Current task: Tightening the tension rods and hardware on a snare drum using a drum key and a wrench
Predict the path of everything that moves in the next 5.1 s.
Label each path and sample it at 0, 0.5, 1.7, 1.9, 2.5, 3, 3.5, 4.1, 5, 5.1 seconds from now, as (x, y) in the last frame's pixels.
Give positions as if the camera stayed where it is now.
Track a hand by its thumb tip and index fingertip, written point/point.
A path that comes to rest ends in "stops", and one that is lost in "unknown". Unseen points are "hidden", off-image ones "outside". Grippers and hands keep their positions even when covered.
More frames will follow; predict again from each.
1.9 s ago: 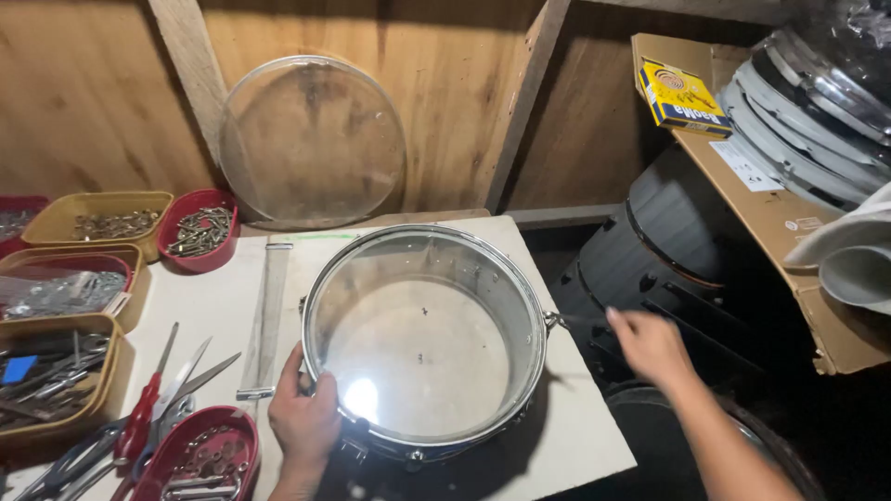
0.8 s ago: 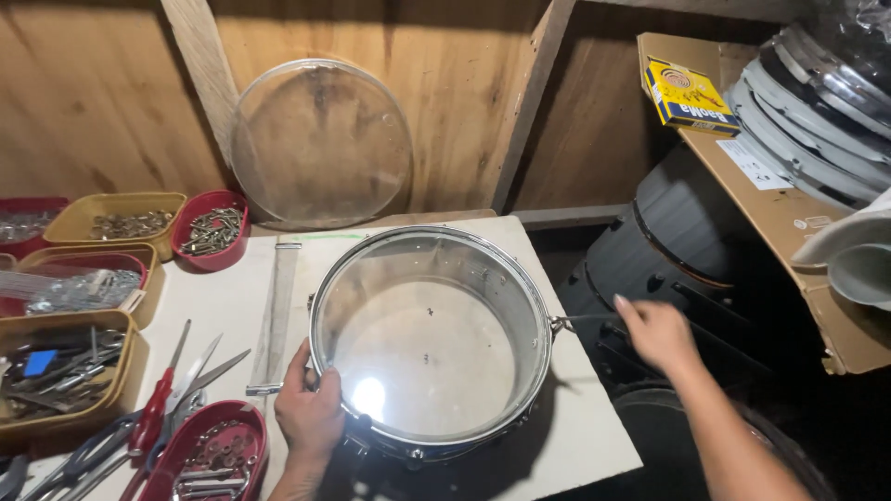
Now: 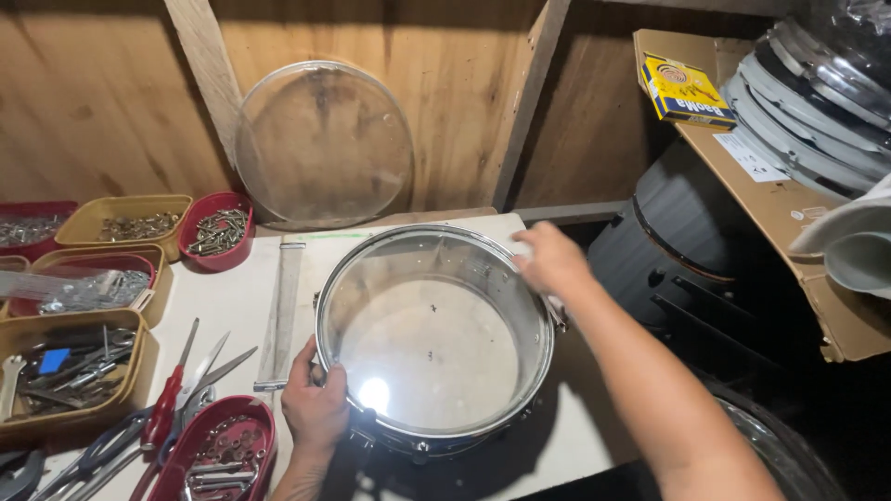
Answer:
metal snare drum with clear head: (434, 341) (445, 351) (434, 340) (430, 322) (423, 317) (424, 317) (412, 303) (426, 311) (434, 281) (431, 273)
steel wrench with drum key: (551, 299) (606, 329) (590, 357) (592, 382) (591, 384) (588, 376) (583, 393) (570, 448) (585, 469) (586, 470)
left hand: (333, 368)/(312, 341) (340, 368)/(327, 344) (326, 354)/(313, 329) (322, 314)/(313, 291) (322, 308)/(314, 285) (326, 307)/(316, 284) (316, 269)/(302, 259) (425, 406)/(434, 383) (440, 246)/(442, 217) (437, 235)/(438, 205)
right hand: (513, 257)/(513, 240) (623, 307)/(610, 298) (555, 331)/(562, 329) (556, 335)/(554, 341) (555, 340)/(553, 356) (556, 328)/(557, 331) (576, 378)/(572, 373) (559, 425)/(554, 425) stops

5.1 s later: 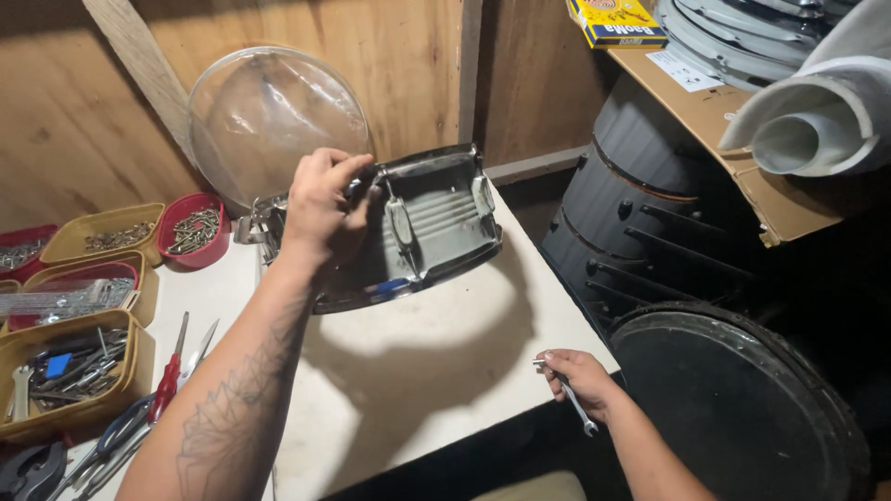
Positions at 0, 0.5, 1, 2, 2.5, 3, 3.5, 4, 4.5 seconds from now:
metal snare drum with clear head: (381, 230) (376, 217) (378, 242) (397, 285) (395, 283) (402, 286) (406, 286) (405, 292) (396, 297)
steel wrench with drum key: (569, 395) (569, 394) (571, 394) (545, 350) (561, 292) (541, 243) (543, 244) (557, 245) (535, 265)
left hand: (375, 189)/(369, 160) (359, 177)/(354, 149) (369, 224)/(367, 198) (397, 362)/(418, 346) (413, 379)/(353, 351) (370, 357)/(316, 352) (357, 355)/(313, 342) (328, 348)/(295, 331) (299, 334)/(280, 317)
right hand: (544, 357)/(537, 362) (546, 356)/(538, 361) (547, 356)/(538, 361) (538, 334)/(530, 329) (545, 290)/(540, 282) (528, 246)/(525, 236) (529, 249)/(527, 236) (522, 271)/(514, 267) (510, 304)/(497, 294)

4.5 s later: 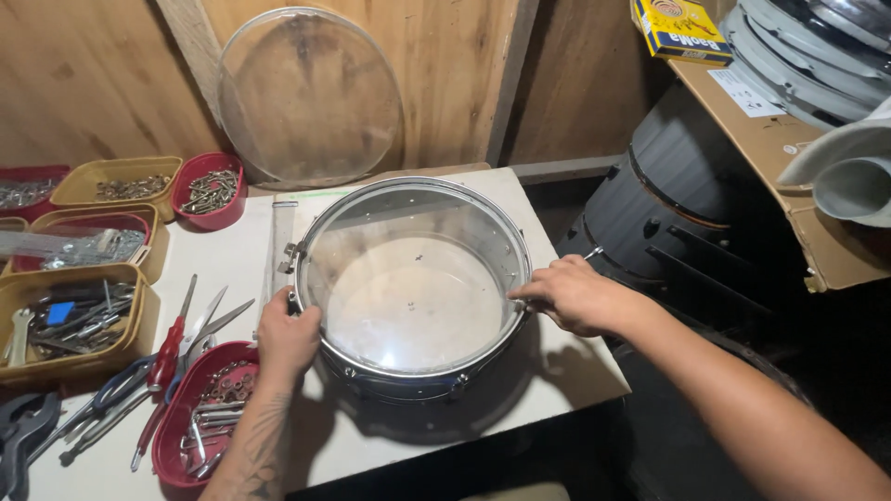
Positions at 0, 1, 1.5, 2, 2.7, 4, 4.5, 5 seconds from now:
metal snare drum with clear head: (412, 287) (421, 259) (417, 275) (413, 264) (415, 271) stops
steel wrench with drum key: (561, 274) (557, 293) (522, 275) (568, 308) (521, 267) (550, 265) (559, 324) (585, 253)
left hand: (310, 312)/(292, 291) (449, 345)/(437, 336) (445, 377)/(408, 366) (443, 363)/(400, 358) (439, 370)/(399, 363) (444, 372)/(396, 362) (453, 366)/(410, 355) (425, 355)/(414, 355)
right hand: (531, 310)/(518, 298) (578, 345)/(548, 324) (488, 235)/(490, 221) (588, 330)/(593, 314) (498, 238)/(501, 224) (551, 229)/(541, 223) (564, 345)/(574, 337) (576, 251)/(581, 237)

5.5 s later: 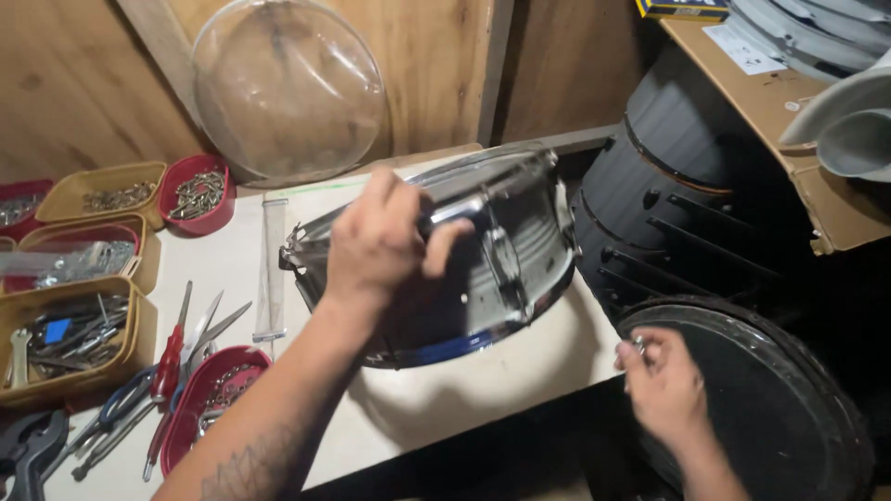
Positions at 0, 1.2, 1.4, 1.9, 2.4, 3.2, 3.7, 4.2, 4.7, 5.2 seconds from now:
metal snare drum with clear head: (434, 260) (430, 209) (430, 210) (428, 212) (428, 215) (430, 221) (433, 252) (429, 283) (406, 279) (398, 273)
steel wrench with drum key: (640, 352) (534, 272) (530, 267) (601, 266) (551, 269) (527, 319) (584, 362) (616, 294) (561, 259) (569, 238)
left hand: (467, 222)/(416, 211) (439, 148)/(404, 130) (441, 149)/(405, 131) (442, 152)/(405, 135) (443, 157)/(405, 141) (447, 165)/(411, 151) (445, 224)/(396, 210) (396, 354)/(415, 359) (376, 386)/(358, 358) (338, 366)/(334, 347)
right hand: (626, 348)/(636, 334) (508, 269)/(529, 261) (510, 264)/(522, 266) (521, 264)/(523, 263) (520, 258)/(540, 253) (549, 249)/(538, 265) (590, 316)/(591, 315) (600, 291)/(606, 281) (546, 258)/(543, 246) (533, 257)/(525, 249)

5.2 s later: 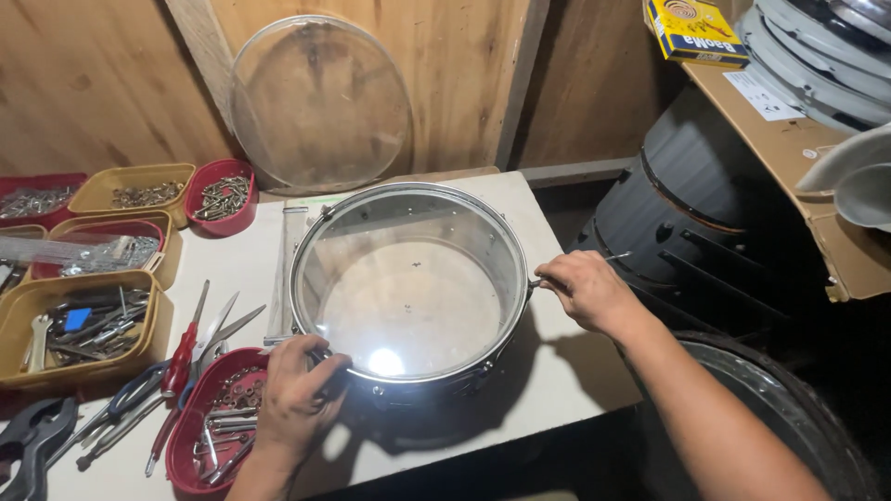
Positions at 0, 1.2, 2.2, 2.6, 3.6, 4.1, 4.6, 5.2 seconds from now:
metal snare drum with clear head: (409, 291) (414, 292) (432, 311) stops
steel wrench with drum key: (582, 269) (537, 277) (589, 338) (571, 357) (601, 347) (504, 313) (599, 315) (577, 329)
left hand: (345, 380)/(344, 361) (279, 284)/(269, 262) (345, 229)/(336, 237) stops
right hand: (545, 285)/(537, 276) (525, 276)/(519, 268) (606, 367)/(602, 335) (578, 425)/(561, 401) (631, 372)/(632, 346) (466, 320)/(477, 316) (630, 297)/(629, 291) (553, 330)/(562, 319)

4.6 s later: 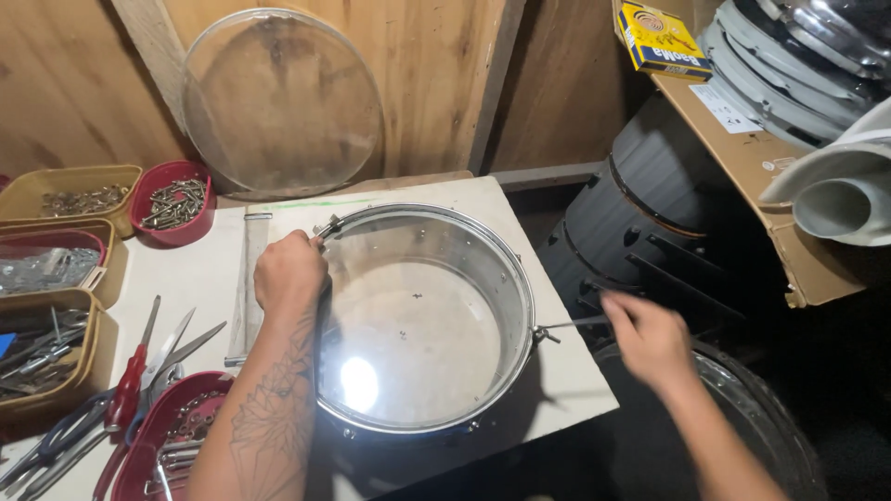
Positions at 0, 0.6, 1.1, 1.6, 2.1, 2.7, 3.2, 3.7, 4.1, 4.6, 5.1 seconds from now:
metal snare drum with clear head: (420, 321) (416, 321) (399, 350) (399, 358) (401, 357) (400, 357) (403, 357) (410, 354) (412, 352) stops
steel wrench with drum key: (579, 323) (560, 339) (576, 314) (552, 323) (553, 319) (549, 304) (555, 319) (516, 343) (546, 282) (554, 351) (552, 285)
left hand: (314, 241)/(310, 252) (314, 241)/(309, 253) (332, 243)/(318, 257) (339, 243)/(326, 257) (339, 242)/(325, 257) (339, 241)/(327, 256) (340, 241)/(328, 255) (340, 237)/(331, 257) (337, 236)/(327, 257) (343, 237)/(332, 259) (342, 243)/(332, 256)
right hand: (609, 305)/(607, 298) (536, 341)/(543, 328) (562, 321)/(561, 306) (538, 331)/(534, 318) (544, 320)/(528, 312) (531, 323)/(513, 321) (535, 327)/(529, 311) (494, 371)/(491, 357) (546, 259)/(541, 242) (544, 405)/(539, 374) (554, 248)/(547, 235)

